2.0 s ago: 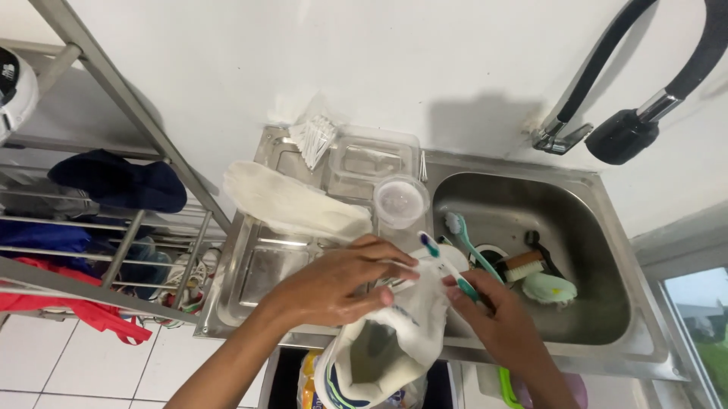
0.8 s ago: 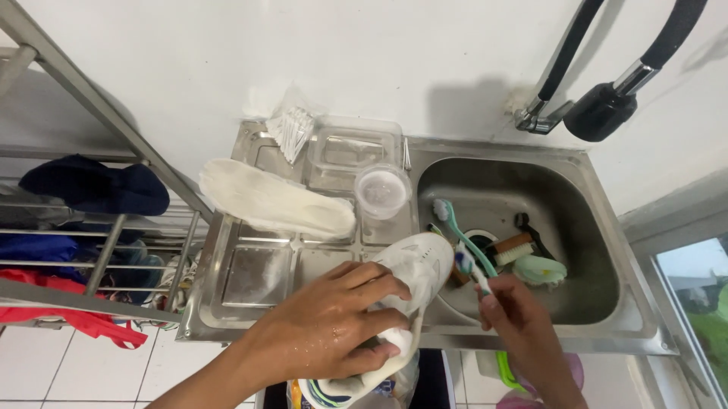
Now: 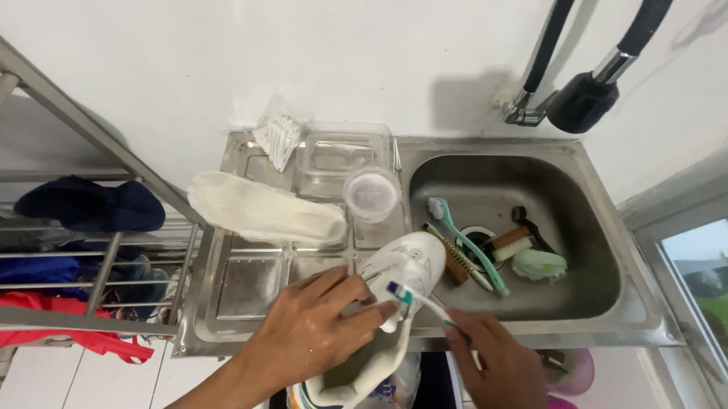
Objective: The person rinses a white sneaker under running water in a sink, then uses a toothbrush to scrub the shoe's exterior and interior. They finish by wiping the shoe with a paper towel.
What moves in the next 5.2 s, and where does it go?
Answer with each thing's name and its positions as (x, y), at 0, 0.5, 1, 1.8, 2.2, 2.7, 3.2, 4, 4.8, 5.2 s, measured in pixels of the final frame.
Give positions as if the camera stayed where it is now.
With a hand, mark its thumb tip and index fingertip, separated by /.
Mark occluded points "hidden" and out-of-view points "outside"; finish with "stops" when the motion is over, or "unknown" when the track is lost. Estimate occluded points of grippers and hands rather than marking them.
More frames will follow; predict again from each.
white sneaker with navy and green heel: (381, 316) (380, 313) (385, 312) (381, 301) (334, 325) (346, 348) (372, 322) (381, 286) stops
white and teal toothbrush: (435, 309) (443, 293) (429, 271) (386, 159) (337, 215) (291, 284) (266, 312) stops
left hand: (379, 315)/(390, 306) (366, 310)/(393, 325) (372, 338)/(372, 315) (368, 361)/(356, 355) (276, 358)/(269, 355) outside/(282, 361) outside/(315, 365) outside outside outside
right hand: (451, 332)/(448, 314) (462, 314)/(463, 296) (454, 284)/(455, 274) (410, 171)/(400, 165) (356, 225)/(344, 217) (320, 276)/(315, 273) (442, 254)/(443, 247) (424, 399)/(422, 369) outside/(404, 402) outside

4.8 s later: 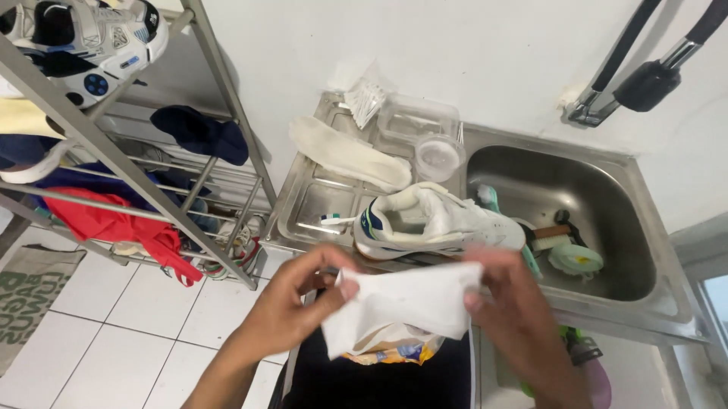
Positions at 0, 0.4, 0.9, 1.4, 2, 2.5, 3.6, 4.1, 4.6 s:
white paper towel: (400, 304) (407, 340) (424, 344) (424, 365) (372, 364) (343, 361) (320, 364) (356, 345) (387, 342)
left hand: (355, 293)/(357, 283) (334, 366)/(366, 317) (349, 319)/(354, 302) (321, 331)/(337, 363) (319, 330)/(325, 351) (293, 347)/(298, 391) (266, 335)/(262, 368) (262, 328)/(273, 332) (331, 320)/(346, 306)
right hand: (466, 300)/(462, 280) (447, 343)/(438, 331) (472, 381)/(465, 328) outside/(499, 380) (407, 376)/(411, 367) (401, 374)/(388, 343) (383, 354)/(376, 347) (428, 361)/(426, 336) (464, 347)/(436, 311)

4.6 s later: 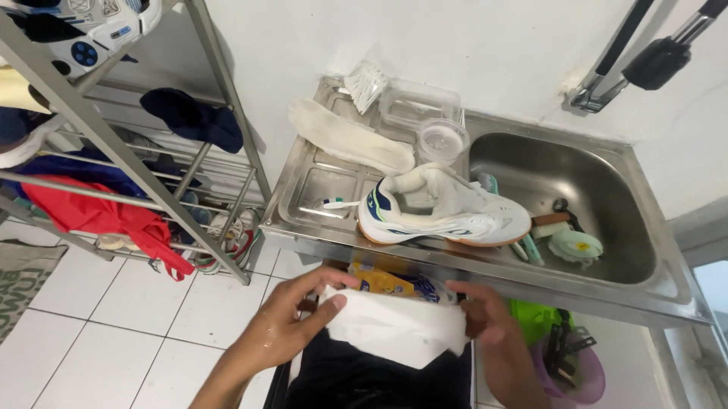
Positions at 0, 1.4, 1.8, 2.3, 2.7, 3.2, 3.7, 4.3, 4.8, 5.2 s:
white paper towel: (395, 326) (419, 310) (420, 307) (421, 215) (420, 236) (419, 251) (446, 243) (482, 221) (475, 217) (480, 203)
left hand: (342, 299)/(358, 285) (380, 290)/(389, 264) (367, 262)/(374, 255) (428, 162)/(433, 141) (427, 182)/(424, 178) (467, 178)/(433, 186) (505, 166)/(459, 190) (521, 166)/(502, 166) (518, 152)/(496, 190) (520, 139)/(500, 171)
right hand: (480, 324)/(448, 291) (459, 304)/(459, 308) (467, 303)/(464, 303) (431, 266)/(445, 258) (438, 267)/(437, 250) (440, 274)/(430, 259) (475, 252)/(465, 221) (506, 223)/(495, 210) (494, 218)/(484, 201) (509, 204)/(513, 203)

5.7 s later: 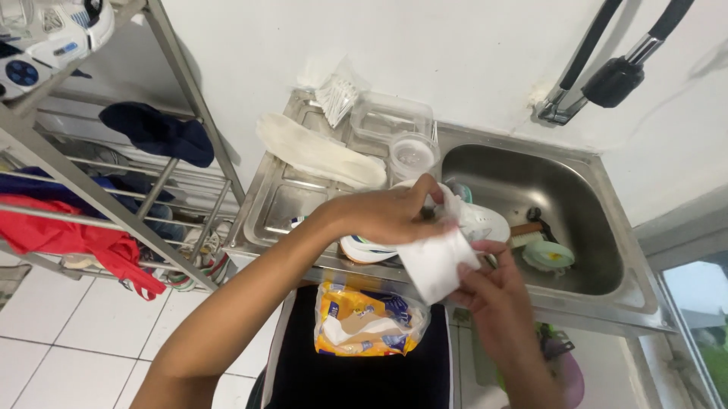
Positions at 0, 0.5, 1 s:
white paper towel: (438, 261) (435, 250) (426, 242)
left hand: (454, 223)/(438, 205) (425, 252)/(431, 212) (422, 264)/(413, 217)
right hand: (461, 270)/(474, 251) (458, 268)/(467, 261) (461, 255)/(448, 256)

